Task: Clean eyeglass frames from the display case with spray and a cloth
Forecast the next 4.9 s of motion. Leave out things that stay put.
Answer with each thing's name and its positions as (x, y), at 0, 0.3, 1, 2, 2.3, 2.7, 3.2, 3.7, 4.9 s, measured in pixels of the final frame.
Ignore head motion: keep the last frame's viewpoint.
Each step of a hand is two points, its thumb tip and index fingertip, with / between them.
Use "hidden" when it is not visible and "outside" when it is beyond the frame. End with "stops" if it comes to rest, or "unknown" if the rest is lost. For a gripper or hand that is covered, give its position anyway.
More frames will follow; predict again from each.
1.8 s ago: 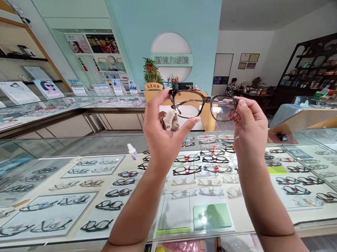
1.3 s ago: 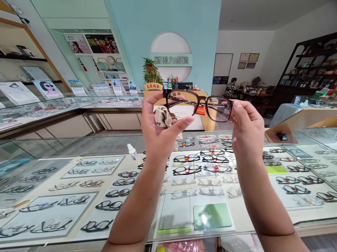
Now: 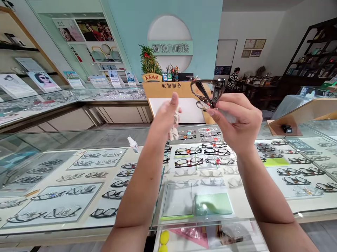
dark round-rimmed eyeglasses: (207, 94) (187, 122) (186, 143) (189, 144) stops
black and clear eyeglasses: (186, 137) (186, 137) (186, 137) (189, 137) (189, 138) (202, 140) (197, 143) stops
beige cleaning cloth: (174, 126) (153, 108) (158, 124) (152, 133) (156, 142) (184, 139) (185, 142) (184, 142) (177, 140)
left hand: (182, 90)/(180, 108) (169, 100)/(156, 113) (177, 124)/(163, 128) (164, 137)/(157, 139) (186, 121)/(167, 131) (193, 129)/(185, 138) (196, 139)/(193, 139) (196, 143)/(191, 141) (180, 134)/(179, 128)
right hand: (207, 111)/(206, 111) (188, 128)/(188, 128) (191, 144)/(189, 146) (184, 136)/(185, 134) (189, 137)/(189, 136) (205, 141)/(202, 138) (202, 144)/(196, 144) (198, 144)/(196, 146) (200, 145)/(203, 146)

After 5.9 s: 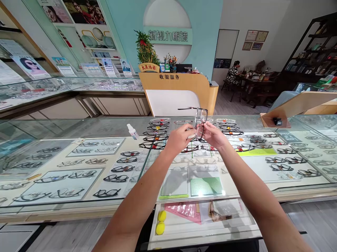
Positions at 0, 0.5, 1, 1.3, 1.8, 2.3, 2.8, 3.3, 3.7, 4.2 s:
black and clear eyeglasses: (201, 122) (206, 119) (214, 115) (214, 117) (219, 117) (214, 119) (201, 123) (198, 125) (194, 129) (204, 123)
beige cleaning cloth: hidden hidden (168, 122) (158, 129) (155, 138) stops
small white spray bottle: (132, 132) (132, 132) (132, 132) (132, 132) (130, 132) (125, 119) (174, 126) (175, 127) (180, 126) (179, 125)
left hand: (192, 134)/(197, 133) (193, 134)/(195, 134) (170, 125)/(169, 116) (161, 129)/(154, 122) (151, 129)/(136, 127) (143, 121)/(129, 112) (179, 120)/(180, 124) (167, 112)/(179, 125) (185, 124)/(183, 130) (183, 124)/(183, 130)
right hand: (204, 125)/(204, 126) (208, 121)/(207, 121) (216, 115)/(216, 117) (215, 116)/(215, 118) (220, 115)/(219, 118) (215, 118)/(214, 120) (198, 126)/(202, 130) (195, 127)/(199, 130) (192, 132)/(196, 134) (203, 124)/(205, 127)

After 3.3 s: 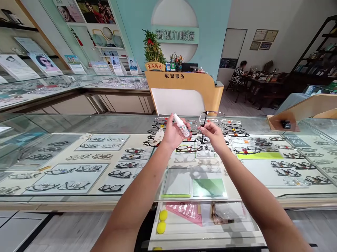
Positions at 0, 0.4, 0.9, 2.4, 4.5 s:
small white spray bottle: (181, 126) (186, 125) (186, 125) (132, 132) (134, 133)
left hand: (173, 111)/(184, 124) (190, 123)/(188, 129) (189, 124)/(188, 130) (142, 127)/(134, 125) unknown
right hand: (201, 128)/(205, 130) (197, 132)/(201, 134) (209, 124)/(211, 127) (211, 123)/(213, 126) (208, 125)/(209, 127)

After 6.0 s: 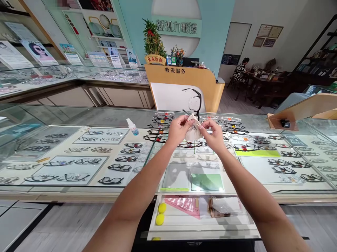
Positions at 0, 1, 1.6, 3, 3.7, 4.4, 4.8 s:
black and clear eyeglasses: (196, 115) (207, 120) (207, 119) (204, 120) (205, 119) (209, 117) (198, 124)
beige cleaning cloth: (193, 130) (202, 138) (204, 138) (200, 135) (198, 138) (197, 128) (190, 129)
left hand: (196, 120)/(192, 123) (204, 128)/(203, 131) (209, 133)/(208, 131) (202, 123)/(200, 124) (208, 133)/(205, 124) (192, 117)/(196, 123) (191, 116)/(192, 125)
right hand: (199, 126)/(202, 130) (208, 120)/(204, 122) (209, 119)/(205, 121) (204, 122)/(198, 122) (207, 120)/(201, 121) (209, 120)/(204, 121) (199, 131)/(196, 134)

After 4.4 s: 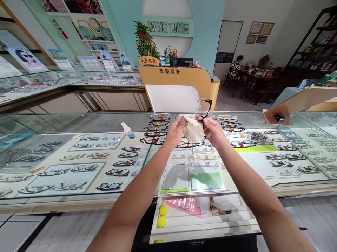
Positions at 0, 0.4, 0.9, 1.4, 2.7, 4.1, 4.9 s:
black and clear eyeglasses: (203, 116) (192, 124) (196, 126) (198, 131) (199, 132) (195, 122) (204, 120)
beige cleaning cloth: (192, 128) (186, 129) (190, 129) (192, 135) (193, 137) (184, 120) (189, 122)
left hand: (186, 117)/(191, 122) (185, 117)/(187, 126) (194, 126)/(192, 122) (189, 120)/(188, 129) (201, 133)/(194, 126) (177, 112)/(182, 115) (188, 118)/(192, 120)
right hand: (203, 119)/(198, 120) (194, 130)/(192, 133) (196, 127)/(195, 133) (194, 137)/(195, 140) (199, 130)/(199, 137) (189, 128)/(192, 133) (195, 123)/(196, 127)

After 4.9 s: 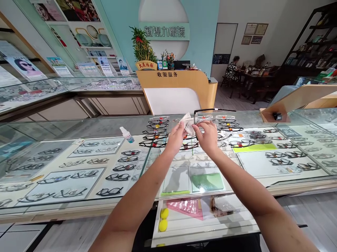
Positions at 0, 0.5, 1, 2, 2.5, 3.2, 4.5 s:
black and clear eyeglasses: (201, 121) (211, 118) (207, 112) (193, 72) (183, 68) (185, 67) (184, 72)
beige cleaning cloth: (187, 124) (197, 132) (173, 127) (150, 87) (147, 87) (146, 86) (146, 90)
left hand: (185, 120)/(190, 122) (194, 127)/(197, 128) (182, 121)/(176, 131) (188, 88)/(149, 46) (183, 81)/(146, 53) (176, 79)/(153, 60) (170, 83)/(155, 67)
right hand: (193, 124)/(193, 128) (209, 115)/(209, 122) (208, 112)/(205, 118) (227, 77)/(244, 45) (201, 89)/(221, 53) (205, 83)/(218, 59) (206, 87)/(214, 65)

